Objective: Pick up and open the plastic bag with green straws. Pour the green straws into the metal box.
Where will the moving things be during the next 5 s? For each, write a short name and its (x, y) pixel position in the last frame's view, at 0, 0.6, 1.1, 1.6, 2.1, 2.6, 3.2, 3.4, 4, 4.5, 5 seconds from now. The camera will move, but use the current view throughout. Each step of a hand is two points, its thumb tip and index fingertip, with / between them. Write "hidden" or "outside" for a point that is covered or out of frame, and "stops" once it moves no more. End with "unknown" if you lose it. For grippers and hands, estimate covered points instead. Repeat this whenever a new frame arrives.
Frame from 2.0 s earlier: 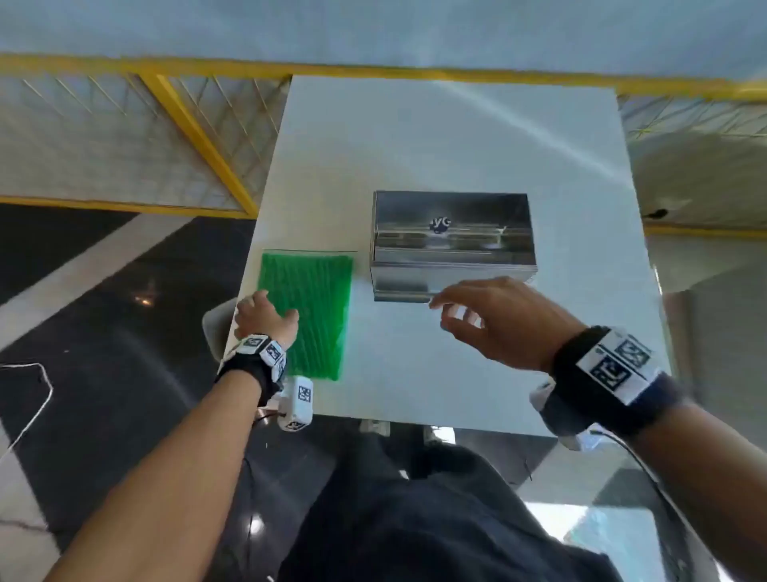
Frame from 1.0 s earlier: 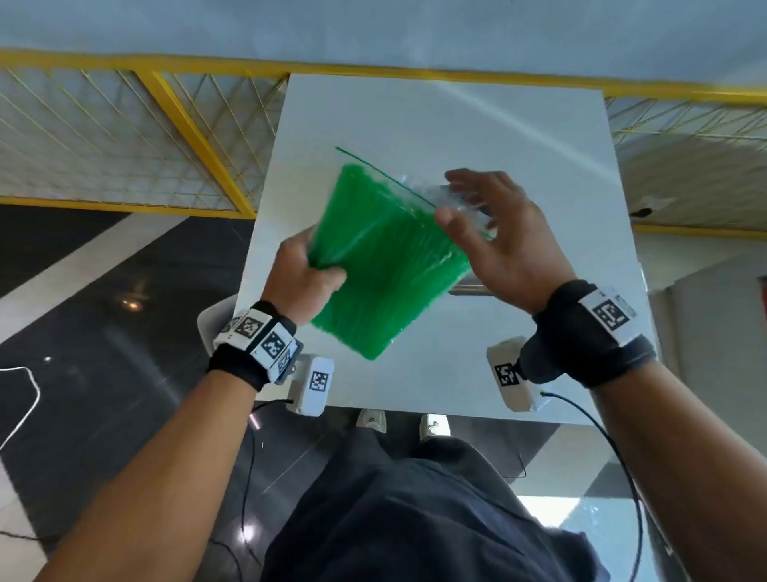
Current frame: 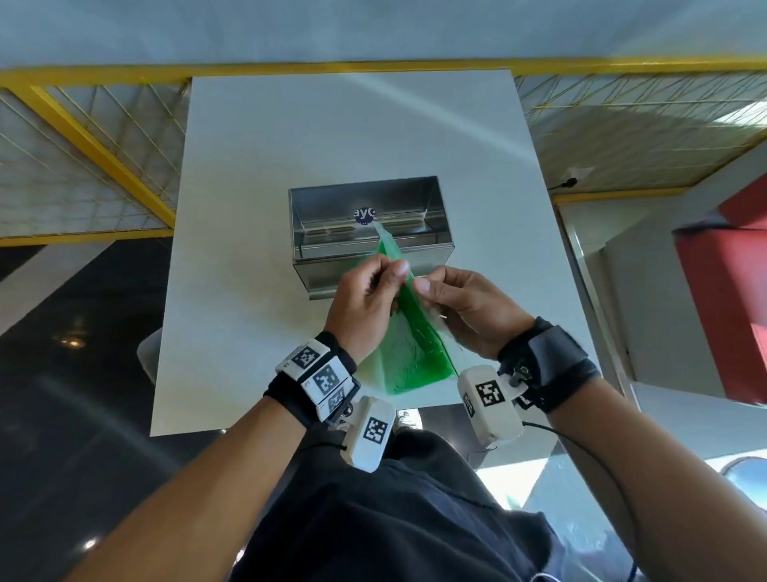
clear plastic zip bag: (410, 324) (394, 300) (401, 289) (428, 282) (411, 262) (405, 267) (401, 254) (402, 257) (377, 245) (343, 234) (343, 222)
bundle of green straws: (411, 330) (394, 307) (398, 297) (420, 277) (413, 267) (407, 254) (401, 241) (407, 237) (388, 216) (360, 223) (361, 222)
left hand: (401, 262)/(398, 287) (369, 258)/(369, 274) (367, 258)/(350, 258) (394, 317)/(356, 233) (412, 277)/(387, 241) (430, 281)/(398, 210) (381, 212)/(382, 186) (378, 226)/(380, 224) (356, 219)/(364, 212) (344, 197)/(325, 221) (357, 197)/(353, 207)
right hand: (414, 286)/(429, 298) (432, 274)/(438, 263) (436, 277)/(434, 262) (469, 240)/(452, 235) (477, 218)/(423, 221) (433, 261)/(421, 215) (378, 295)/(385, 249) (383, 285)/(392, 242) (380, 244)/(345, 230) (352, 241)/(324, 249) (356, 224)/(318, 240)

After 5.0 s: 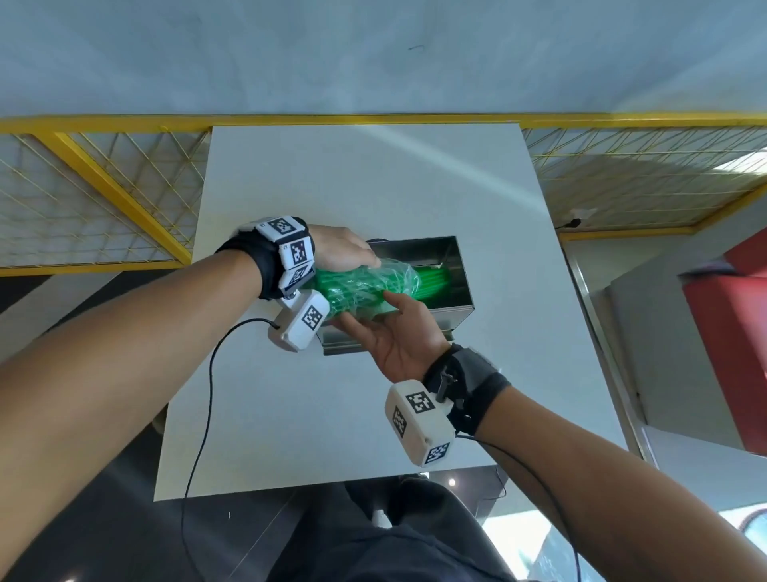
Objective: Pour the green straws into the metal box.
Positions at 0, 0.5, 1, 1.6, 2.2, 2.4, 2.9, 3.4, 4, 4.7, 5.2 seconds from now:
clear plastic zip bag: (366, 287) (371, 276) (370, 277) (364, 267) (348, 270) (340, 272) (332, 271) (323, 270) (299, 262) (238, 252) (229, 290)
bundle of green straws: (383, 287) (393, 278) (393, 278) (388, 269) (377, 273) (371, 274) (367, 276) (354, 275) (346, 271) stops
left hand: (379, 262)/(373, 268) (367, 220)/(359, 260) (353, 237)/(359, 255) (343, 256)/(354, 231) (336, 252)/(333, 235) (314, 264)/(327, 243) (300, 262)/(300, 240) (269, 285)/(305, 238) (236, 286)/(262, 235) (172, 274)/(180, 229) (182, 317)/(182, 291)
right hand: (379, 291)/(341, 307) (380, 277)/(343, 287) (364, 281)/(333, 298) (364, 266)/(355, 316) (380, 302)/(376, 246) (380, 295)/(376, 248) (380, 290)/(375, 247) (353, 307)/(352, 246) (350, 293)/(347, 255) (353, 290)/(347, 245) (355, 289)/(348, 245)

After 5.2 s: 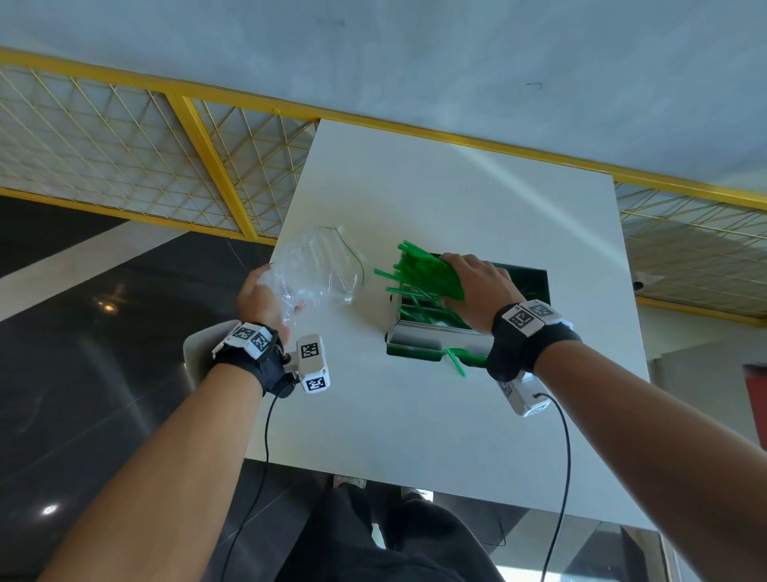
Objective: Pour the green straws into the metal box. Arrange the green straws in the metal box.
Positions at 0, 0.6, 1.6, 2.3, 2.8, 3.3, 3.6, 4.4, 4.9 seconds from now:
clear plastic zip bag: (316, 271) (368, 256) stops
bundle of green straws: (436, 278) (440, 281) (460, 292) (454, 291) (452, 296) (451, 292) (449, 292) (455, 291) (460, 296)
left hand: (275, 285)/(279, 262) (320, 311)/(310, 283) (420, 251)/(423, 238) (416, 253)/(412, 228) (419, 254)/(414, 234) (413, 245)/(421, 240) (407, 252)/(404, 238) (411, 260)/(404, 247) (412, 266)/(401, 249)
right hand: (442, 299)/(444, 256) (443, 301)/(445, 257) (476, 318)/(475, 266) (469, 309)/(466, 251) (480, 327)/(474, 274) (482, 298)/(474, 273) (470, 318)/(469, 259) (485, 301)/(480, 306) (453, 375)/(452, 365)

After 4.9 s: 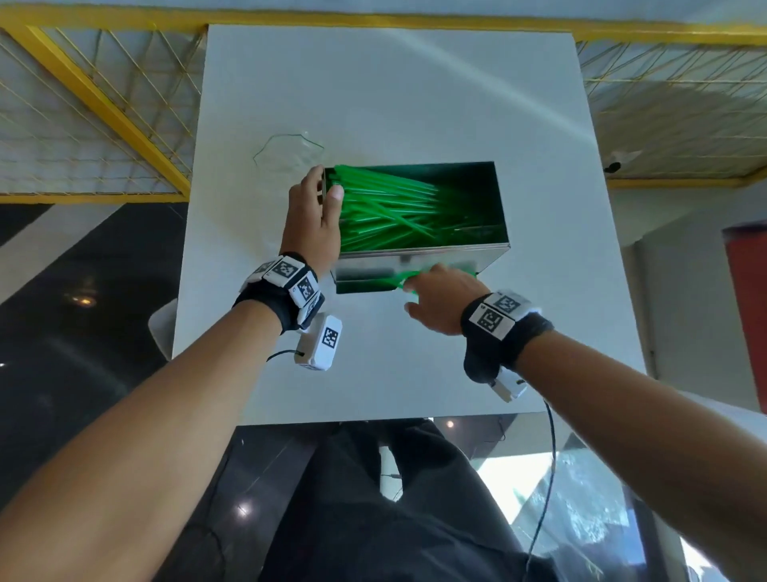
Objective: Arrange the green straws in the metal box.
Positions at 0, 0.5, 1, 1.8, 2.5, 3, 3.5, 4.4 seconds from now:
single green straw: (438, 302) (435, 305) (420, 151) hidden hidden hidden hidden hidden
left hand: (332, 187)/(319, 169) (335, 187)/(322, 170) (328, 186)/(320, 170) (334, 165)/(322, 151) (307, 146)/(331, 156) (339, 146)/(315, 154) (325, 154)/(319, 157) (336, 153)/(325, 163)
right hand: (405, 301)/(406, 291) (437, 304)/(442, 306) (421, 175)/(421, 185) (416, 244)/(403, 184) (400, 236)/(401, 193) (424, 232)/(411, 204) (436, 220)/(396, 186) (421, 219)/(410, 230)

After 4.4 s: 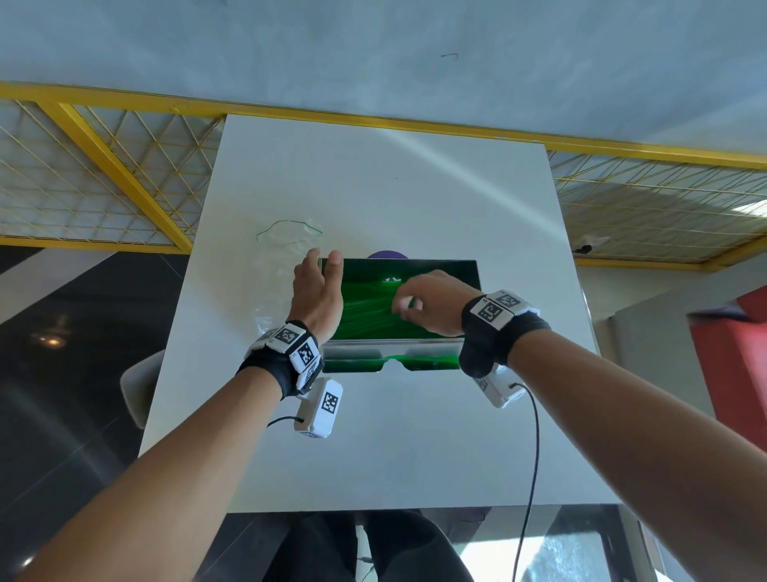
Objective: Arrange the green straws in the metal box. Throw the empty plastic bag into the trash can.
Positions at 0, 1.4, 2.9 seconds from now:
clear plastic zip bag: (279, 271) (279, 271) (153, 256)
left hand: (333, 250)/(322, 251) (328, 253)/(337, 260) (112, 254)/(107, 205)
right hand: (408, 310)/(397, 319) (411, 310)/(398, 309) (159, 306)/(160, 314)

